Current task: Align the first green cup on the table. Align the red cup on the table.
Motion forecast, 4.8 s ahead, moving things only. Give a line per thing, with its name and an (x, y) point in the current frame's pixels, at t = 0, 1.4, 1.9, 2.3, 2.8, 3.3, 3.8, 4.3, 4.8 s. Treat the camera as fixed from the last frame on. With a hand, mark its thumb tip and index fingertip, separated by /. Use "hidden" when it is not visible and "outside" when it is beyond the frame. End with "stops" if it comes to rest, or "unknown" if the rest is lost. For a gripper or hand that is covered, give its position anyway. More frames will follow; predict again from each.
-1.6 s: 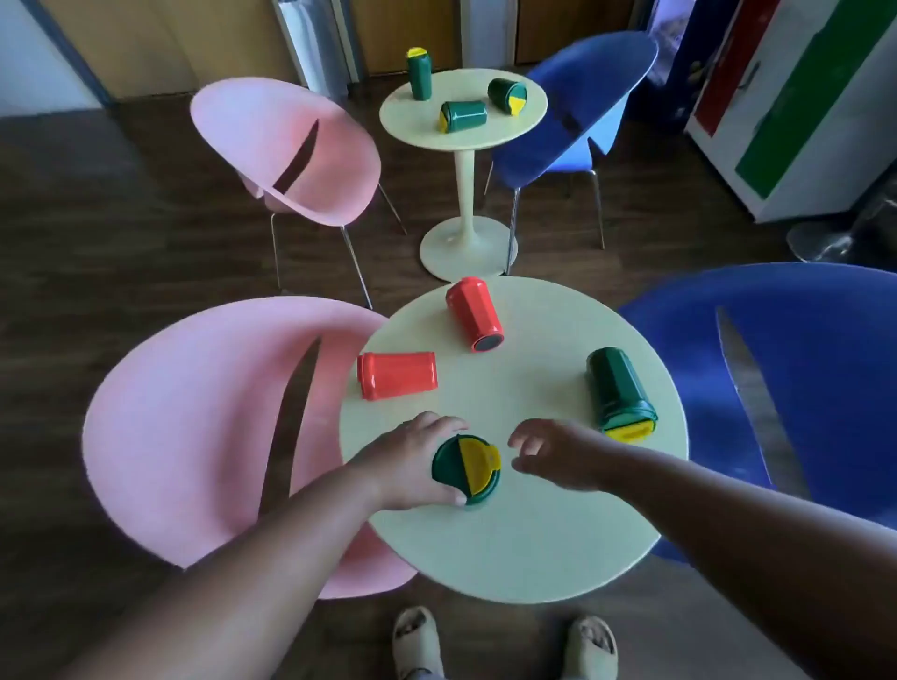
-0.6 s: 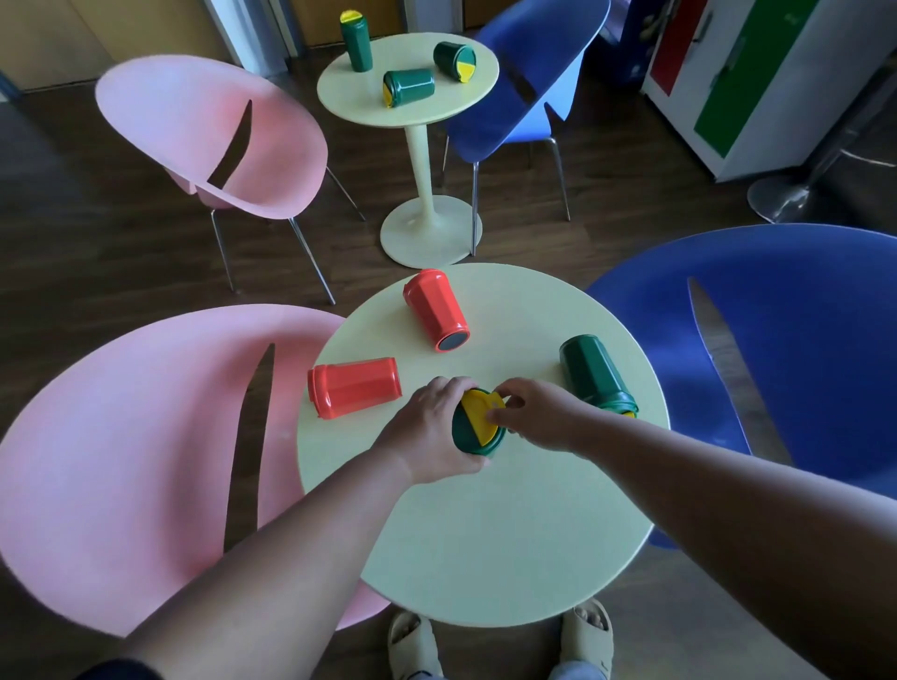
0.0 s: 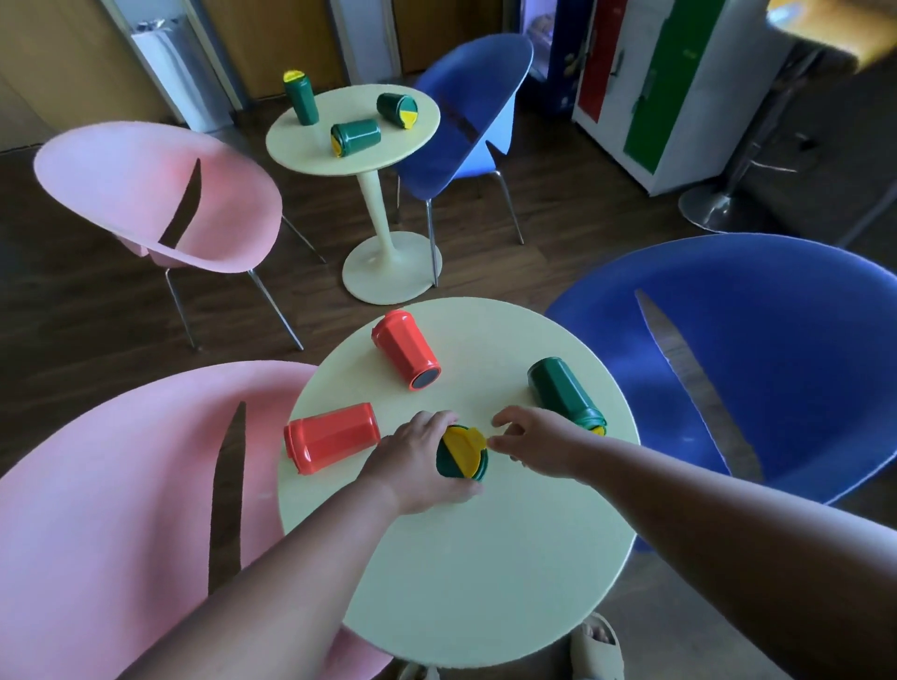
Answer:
green cup with yellow flip lid: (565, 394) (576, 403) (568, 379) (566, 377) (572, 360) stops
red cup with white flip lid: (331, 437) (331, 437) (331, 437) (331, 437) (331, 437) (312, 433) (320, 414) (359, 396) (363, 391)
left hand: (482, 484)/(458, 413) (574, 389)/(555, 382) (554, 355)/(545, 382) (549, 352)/(531, 363) (353, 394)/(344, 388) (310, 470)/(291, 413) (325, 451)/(313, 390) (376, 431)/(369, 372) (377, 335)/(364, 332)
right hand: (484, 438)/(491, 426) (582, 368)/(579, 378) (571, 343)/(585, 373) (566, 338)/(574, 353) (397, 380)/(393, 374) (339, 427)/(321, 410) (339, 430)/(338, 395) (381, 411)/(382, 380) (416, 345)/(410, 343)

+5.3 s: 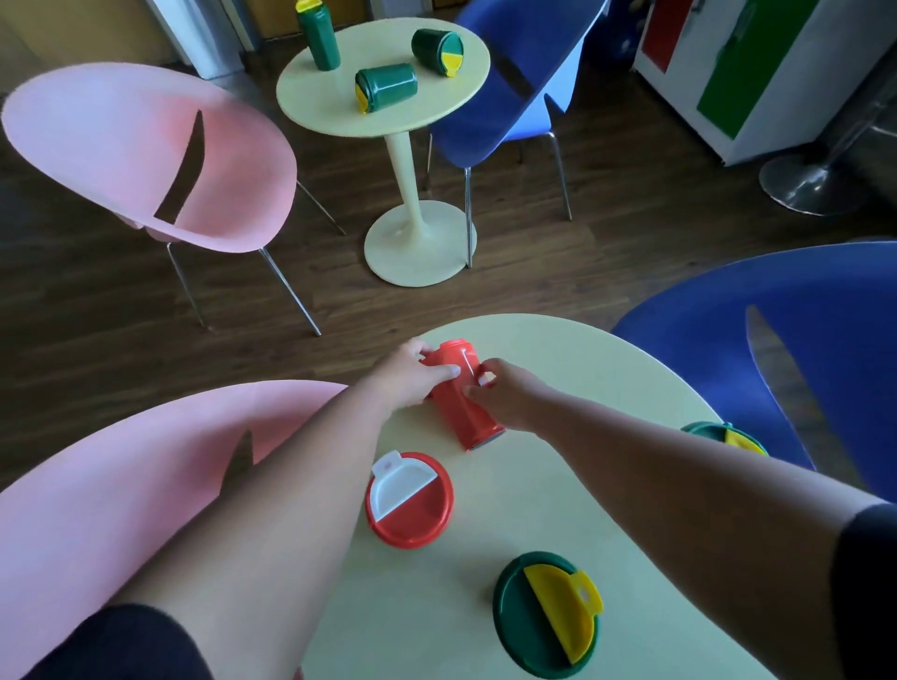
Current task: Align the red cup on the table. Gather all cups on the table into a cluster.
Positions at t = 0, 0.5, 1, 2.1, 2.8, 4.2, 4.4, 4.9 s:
green cup with yellow flip lid: (547, 613) (547, 613) (547, 613) (547, 613) (547, 613) (570, 578) (573, 576) (578, 583)
red cup with white flip lid: (409, 498) (409, 498) (409, 498) (409, 498) (439, 514) (503, 538) (505, 538) (514, 544)
red cup with white flip lid: (464, 393) (486, 423) (501, 446) (538, 441) (531, 446) stops
left hand: (459, 370)/(440, 352) (488, 435)/(466, 401) (517, 490)/(482, 406) (569, 486)/(516, 398) (444, 545)/(438, 441) (512, 571)/(483, 463) (513, 569)/(482, 462) (531, 579)/(490, 479)
right hand: (466, 386)/(478, 380) (494, 439)/(511, 394) (521, 493)/(515, 416) (561, 497)/(553, 418) (553, 493)/(542, 386) (598, 642)/(556, 516) (606, 636)/(553, 514) (610, 647)/(559, 521)

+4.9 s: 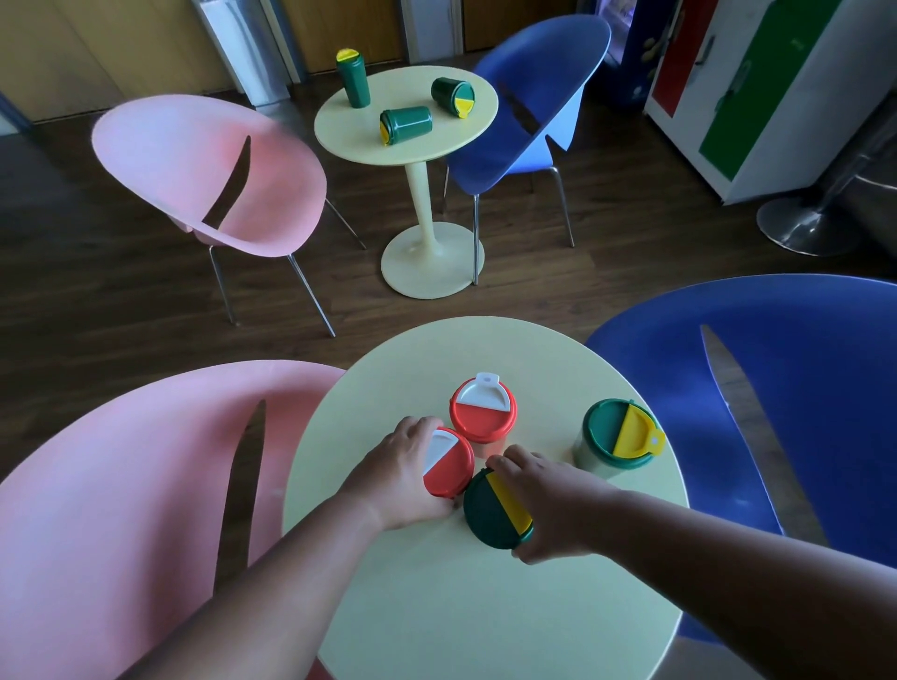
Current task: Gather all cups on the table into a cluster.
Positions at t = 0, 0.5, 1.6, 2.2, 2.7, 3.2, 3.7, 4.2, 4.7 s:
green cup with yellow flip lid: (618, 436) (618, 436) (564, 442) (539, 444) (540, 443) stops
red cup with white flip lid: (446, 463) (450, 466) (493, 452) (461, 458) (442, 469) (444, 467) (445, 467) (442, 467) (434, 463)
left hand: (463, 500)/(443, 429) (463, 505)/(444, 423) (510, 475)/(492, 403) (483, 483)/(461, 404) (448, 500)/(442, 422) (449, 497)/(437, 415) (453, 500)/(433, 420) (450, 500)/(436, 422) (464, 425)/(451, 380)
right hand: (515, 552)/(491, 463) (504, 550)/(489, 448) (565, 483)/(550, 405) (544, 492)/(526, 405) (543, 487)/(536, 397) (557, 485)/(526, 404) (550, 487)/(536, 396) (558, 486)/(534, 399) (526, 420)/(523, 380)

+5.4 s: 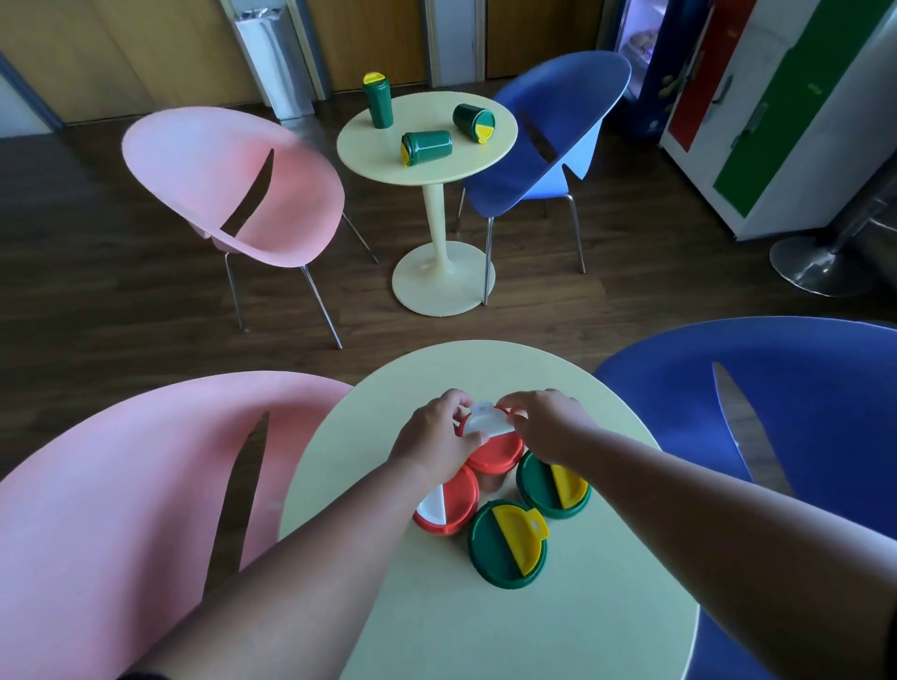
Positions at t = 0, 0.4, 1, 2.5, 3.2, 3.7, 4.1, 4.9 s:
left hand: (482, 432)/(470, 404) (482, 434)/(470, 404) (524, 598)/(504, 515) (503, 586)/(509, 503) (452, 533)/(439, 457) (448, 532)/(440, 443) (458, 539)/(445, 452) (469, 525)/(447, 449)
right hand: (512, 409)/(497, 402) (514, 414)/(499, 406) (545, 486)/(539, 485) (545, 497)/(537, 491) (533, 565)/(518, 505) (525, 591)/(486, 496) (536, 591)/(491, 501) (538, 472)/(535, 424)

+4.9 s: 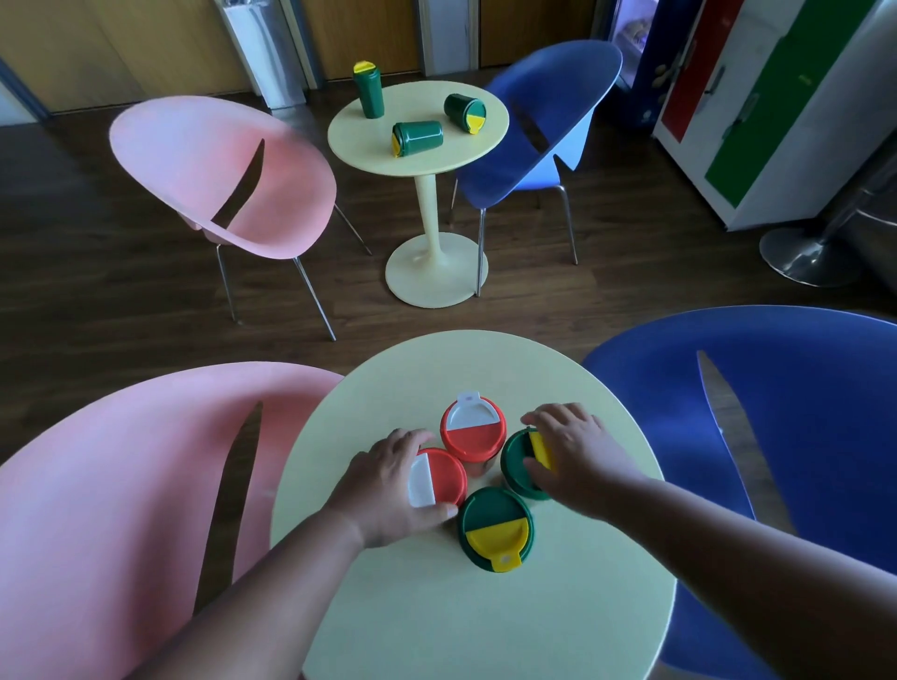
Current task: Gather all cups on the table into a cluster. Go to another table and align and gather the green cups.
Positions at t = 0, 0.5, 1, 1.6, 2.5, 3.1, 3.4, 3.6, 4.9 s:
green cup with yellow flip lid: (495, 527) (501, 533) (501, 531) (476, 529) (476, 529) (476, 529) (476, 529) (476, 529) hidden
left hand: (453, 507)/(433, 435) (505, 594)/(505, 501) (509, 581)/(507, 489) (419, 411)/(413, 403) (251, 538)/(243, 515) outside outside outside (84, 103)/(96, 101)
right hand: (520, 455)/(518, 410) (527, 461)/(532, 422) (525, 459)/(533, 418) (550, 396)/(551, 376) (450, 602)/(458, 570) (47, 586)/(101, 535) outside outside (145, 125)/(163, 128)

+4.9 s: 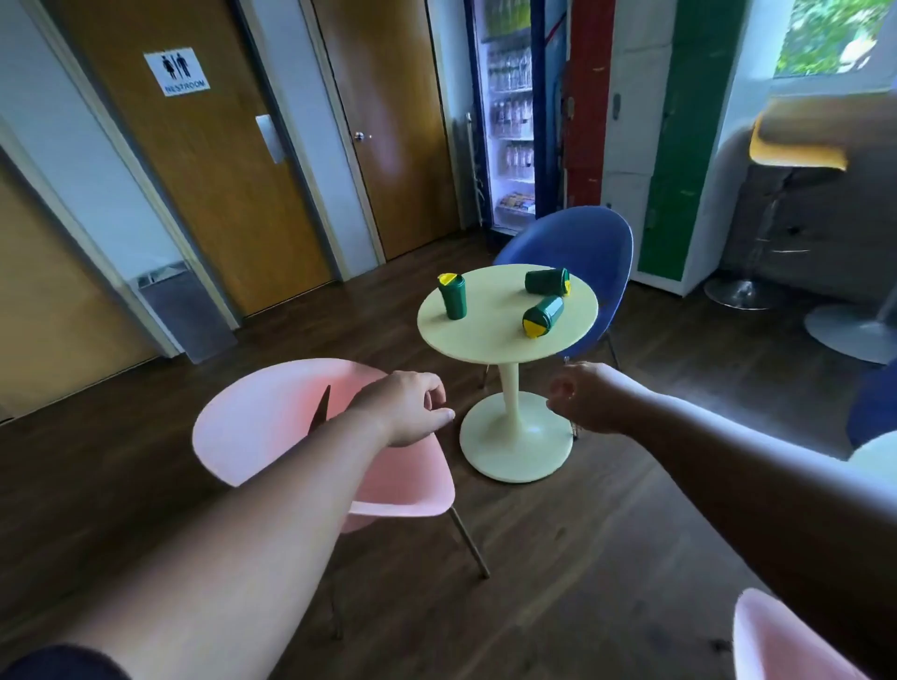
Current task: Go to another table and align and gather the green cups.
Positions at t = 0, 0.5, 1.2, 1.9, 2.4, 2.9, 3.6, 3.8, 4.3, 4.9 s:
green cup with yellow flip lid: (542, 315) (542, 315) (542, 315) (540, 312) (517, 296) (519, 286) stops
green cup with yellow flip lid: (453, 296) (453, 296) (453, 296) (453, 296) (453, 296) (453, 296) (453, 296) (451, 296) (457, 297) (490, 290)
left hand: (453, 411)/(443, 403) (477, 305)/(471, 302) (526, 277)/(520, 277) (538, 317)/(531, 305) (516, 285)/(509, 293) (513, 278)/(507, 283) (479, 258)/(472, 259) (462, 275)/(445, 266) (466, 284)/(452, 269) (498, 277)/(484, 264)
right hand: (546, 400)/(547, 394) (542, 306)/(547, 305) (564, 274)/(566, 275) (539, 313)/(548, 298) (520, 285)/(521, 284) (522, 278)/(522, 283) (499, 263)/(496, 267) (479, 263)/(476, 268) (470, 267)/(457, 275) (506, 258)/(491, 265)

